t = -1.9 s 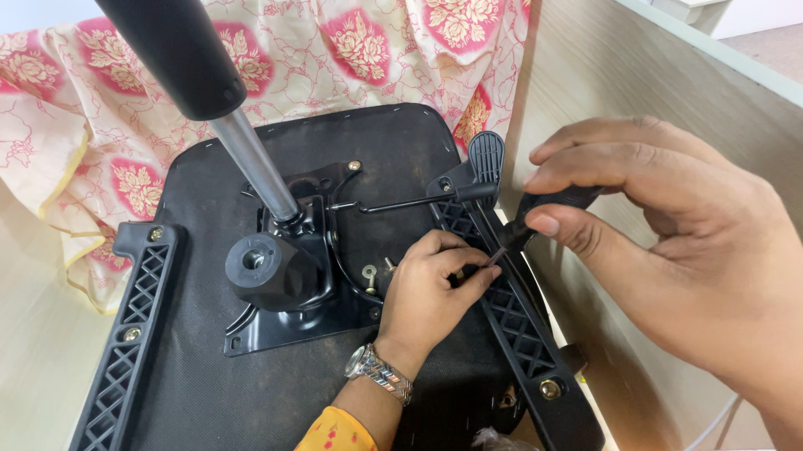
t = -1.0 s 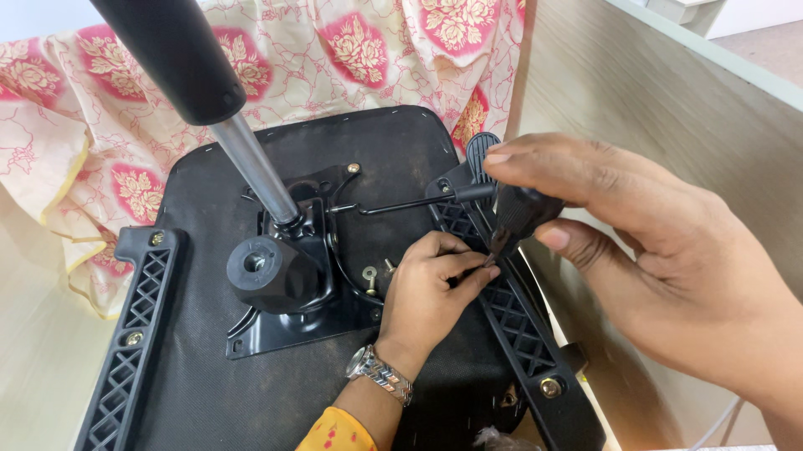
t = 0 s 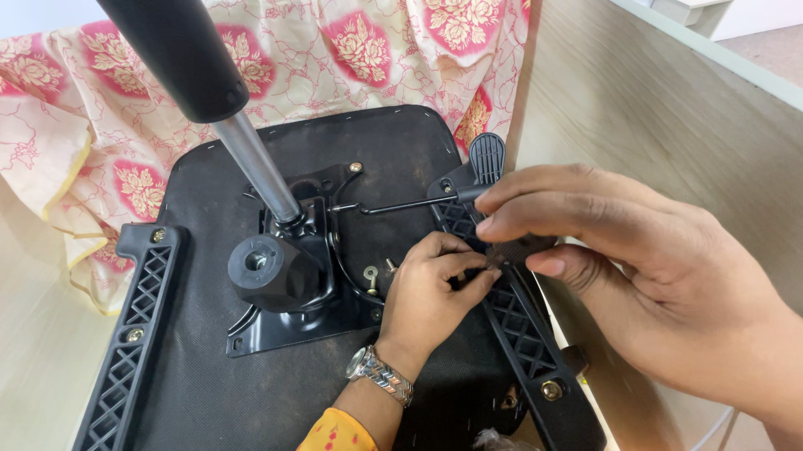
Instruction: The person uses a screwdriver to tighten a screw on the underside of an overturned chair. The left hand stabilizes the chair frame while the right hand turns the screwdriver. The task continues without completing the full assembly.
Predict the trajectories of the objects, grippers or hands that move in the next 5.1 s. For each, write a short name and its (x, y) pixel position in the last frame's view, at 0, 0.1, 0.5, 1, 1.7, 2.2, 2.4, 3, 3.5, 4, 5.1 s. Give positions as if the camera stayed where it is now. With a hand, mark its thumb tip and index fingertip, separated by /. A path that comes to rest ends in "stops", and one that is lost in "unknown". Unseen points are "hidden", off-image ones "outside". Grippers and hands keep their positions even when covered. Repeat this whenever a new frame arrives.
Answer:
black-handled screwdriver: (517, 248) (515, 238) (523, 234) (521, 241) (522, 235) (516, 234) (519, 241) (520, 225) (512, 255) (533, 230) (526, 214)
right hand: (538, 262)/(496, 227) (534, 261)/(504, 203) (530, 253)/(517, 209) (516, 268)/(508, 208) (514, 264)/(507, 198) (532, 256)/(507, 196) (513, 281)/(504, 210) (538, 244)/(514, 190) (536, 259)/(496, 231) (524, 257)/(529, 201) (550, 227)/(525, 163)

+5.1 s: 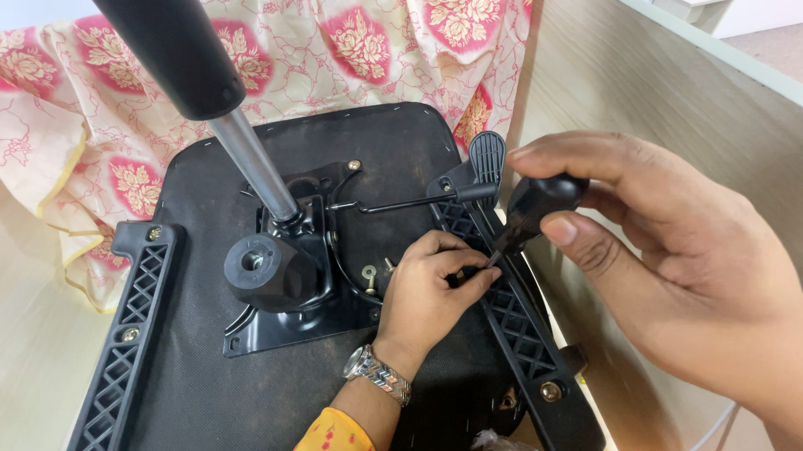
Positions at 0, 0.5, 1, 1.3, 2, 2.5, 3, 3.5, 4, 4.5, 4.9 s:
black-handled screwdriver: (527, 214) (526, 227) (523, 233) (517, 245) (522, 245) (531, 217) (519, 257) (522, 247) (521, 222) (519, 236) (526, 222)
right hand: (551, 227)/(527, 163) (544, 246)/(521, 201) (563, 245)/(525, 201) (567, 255)/(510, 226) (551, 245)/(523, 221) (542, 240)/(530, 179) (512, 302)/(508, 228) (519, 274)/(509, 222) (544, 233)/(517, 181) (560, 237)/(519, 216) (558, 224)/(521, 167)

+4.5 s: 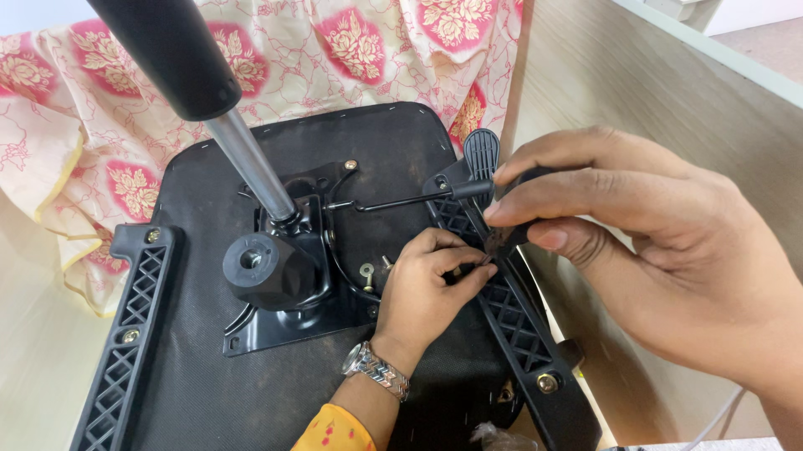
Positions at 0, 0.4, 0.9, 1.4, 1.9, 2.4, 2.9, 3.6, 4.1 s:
black-handled screwdriver: (511, 228) (517, 214) (523, 227) (530, 212) (530, 220) (523, 228) (520, 208) (516, 212) (516, 233)
right hand: (551, 228)/(510, 208) (548, 215)/(510, 160) (544, 242)/(515, 211) (533, 243)/(520, 184) (551, 246)/(523, 183) (532, 264)/(502, 191) (541, 224)/(525, 162) (560, 220)/(517, 171) (537, 248)/(514, 212)

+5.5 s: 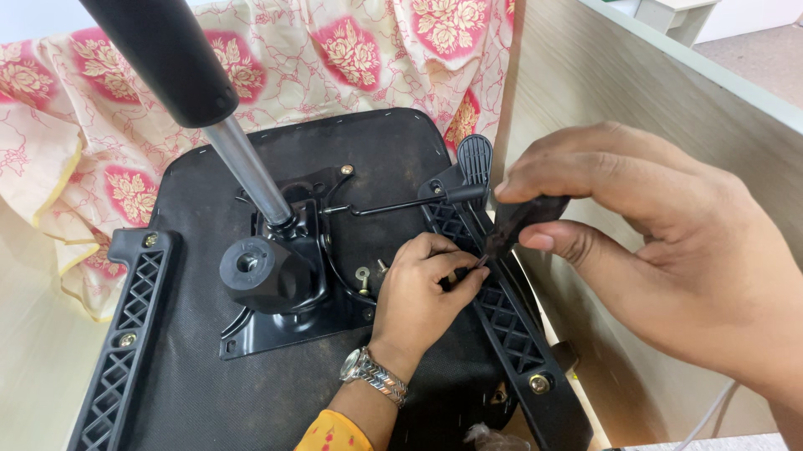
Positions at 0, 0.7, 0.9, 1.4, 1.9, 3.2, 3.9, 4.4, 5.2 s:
right hand: (536, 239)/(516, 185) (547, 248)/(506, 188) (550, 239)/(507, 184) (540, 244)/(513, 196) (514, 283)/(499, 197) (538, 237)/(508, 180) (557, 225)/(514, 177) (536, 238)/(512, 207) (563, 229)/(501, 194)

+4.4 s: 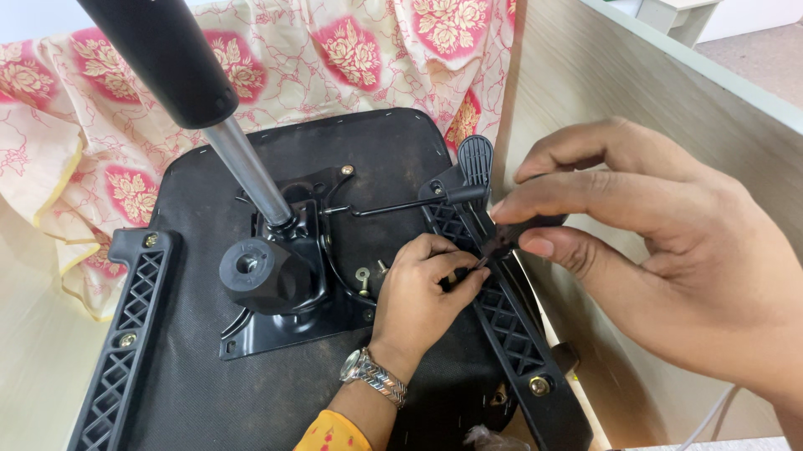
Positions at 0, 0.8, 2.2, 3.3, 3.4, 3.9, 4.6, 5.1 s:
right hand: (536, 240)/(511, 209) (563, 231)/(500, 196) (507, 268)/(488, 215) (512, 256)/(517, 187) (515, 255)/(513, 187) (544, 233)/(510, 200) (543, 241)/(511, 182) (535, 243)/(510, 195)

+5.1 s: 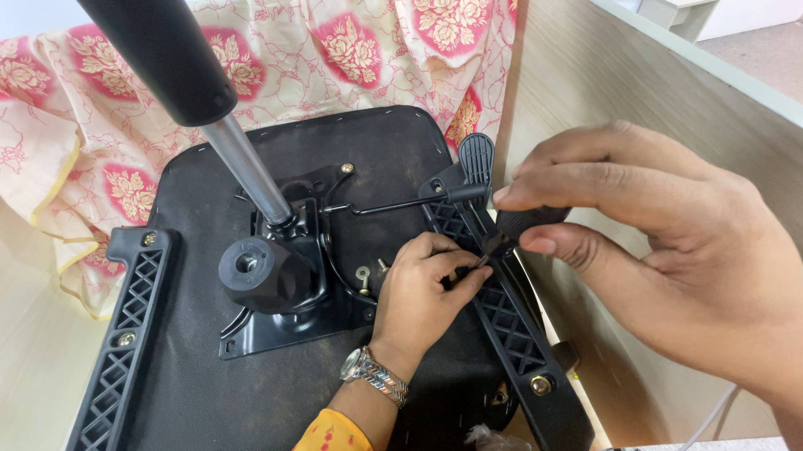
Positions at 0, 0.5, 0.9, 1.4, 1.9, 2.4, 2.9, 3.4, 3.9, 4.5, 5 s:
black-handled screwdriver: (516, 225) (520, 231) (517, 225) (516, 235) (520, 232) (516, 242) (517, 222) (528, 217) (517, 221) (512, 228) (521, 220)
right hand: (539, 242)/(514, 194) (512, 264)/(510, 190) (545, 233)/(517, 189) (550, 244)/(509, 206) (514, 265)/(513, 191) (513, 275)/(500, 215) (541, 237)/(515, 173) (537, 231)/(533, 176) (536, 245)/(509, 184) (561, 229)/(504, 202) (532, 243)/(515, 180)

